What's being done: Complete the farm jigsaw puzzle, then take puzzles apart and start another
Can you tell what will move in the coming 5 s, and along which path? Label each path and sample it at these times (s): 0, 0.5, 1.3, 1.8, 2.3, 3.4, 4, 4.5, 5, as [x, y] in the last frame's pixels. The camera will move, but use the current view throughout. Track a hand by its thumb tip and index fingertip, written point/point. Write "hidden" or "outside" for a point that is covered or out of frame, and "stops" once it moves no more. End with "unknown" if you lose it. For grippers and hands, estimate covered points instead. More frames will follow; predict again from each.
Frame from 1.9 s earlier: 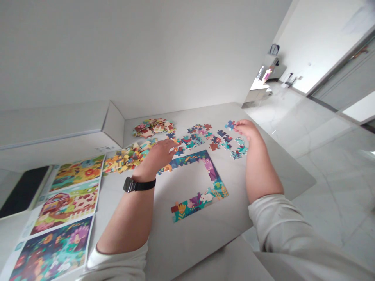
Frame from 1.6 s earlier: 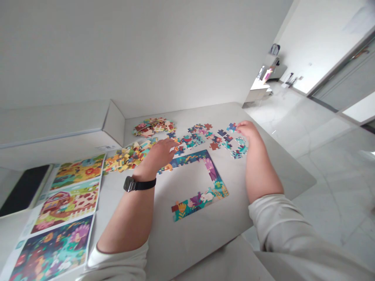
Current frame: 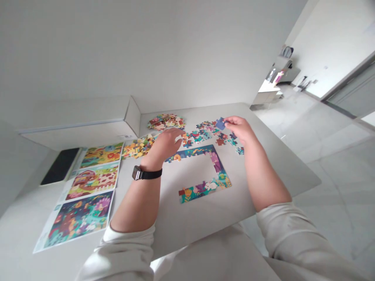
dark blue corner puzzle piece: [220, 124] [183, 156] [145, 153] [152, 159] [156, 161] stops
left hand: [181, 140]/[186, 135] [180, 163]/[174, 158] [144, 151]/[142, 152] [150, 155]/[150, 152] [154, 161]/[155, 156] [157, 163]/[161, 158] [158, 164]/[164, 160] [158, 164]/[165, 161] [156, 169]/[168, 161]
right hand: [223, 125]/[222, 122] [188, 157]/[191, 152] [190, 162]/[189, 160] [188, 165]/[188, 163] [187, 166]/[187, 165] [184, 171]/[184, 170] [184, 171]/[184, 170] [199, 161]/[196, 157] [211, 162]/[209, 156]

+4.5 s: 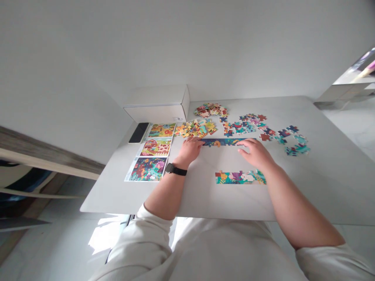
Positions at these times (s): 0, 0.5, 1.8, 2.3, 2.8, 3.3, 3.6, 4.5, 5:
left hand: [199, 145]/[205, 144] [197, 149]/[207, 144] [232, 180]/[238, 176] [216, 147]/[217, 143] [213, 150]/[213, 140] [212, 148]/[212, 136] stops
right hand: [238, 150]/[235, 146] [249, 156]/[247, 149] [260, 158]/[256, 149] [329, 126]/[328, 122] [300, 145]/[295, 140] [319, 149]/[314, 140] [306, 149]/[298, 144] [291, 157]/[293, 152] [292, 145]/[295, 145]

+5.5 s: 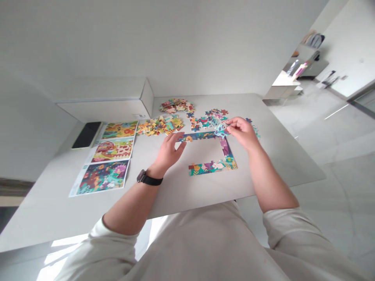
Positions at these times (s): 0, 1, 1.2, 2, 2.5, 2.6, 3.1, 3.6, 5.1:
teal leaf-pattern edge puzzle piece: [221, 129] [183, 170] [183, 173] [184, 173] [183, 173] [183, 174] [186, 174] stops
left hand: [185, 142]/[184, 134] [184, 167]/[183, 166] [184, 170]/[181, 169] [183, 170]/[180, 169] [182, 171]/[179, 167] [182, 171]/[178, 167] [184, 170]/[182, 168] [180, 149]/[180, 142] [170, 144]/[177, 137]
right hand: [225, 129]/[226, 126] [196, 148]/[194, 147] [197, 151]/[193, 150] [194, 157]/[189, 157] [193, 163]/[188, 162] [191, 167]/[188, 165] [193, 170]/[192, 167] [211, 146]/[209, 142] [217, 124]/[215, 119]

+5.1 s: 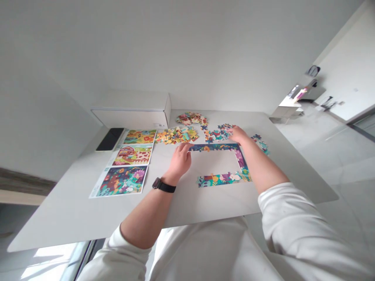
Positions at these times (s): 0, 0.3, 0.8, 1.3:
light blue patterned puzzle piece: [230, 131] [232, 132] [214, 146] [204, 155]
left hand: [187, 153]/[194, 147] [188, 153]/[194, 146] [201, 154]/[199, 149] [205, 160]/[199, 158]
right hand: [228, 137]/[226, 133] [230, 138]/[229, 134] [218, 146]/[220, 144] [207, 157]/[208, 155]

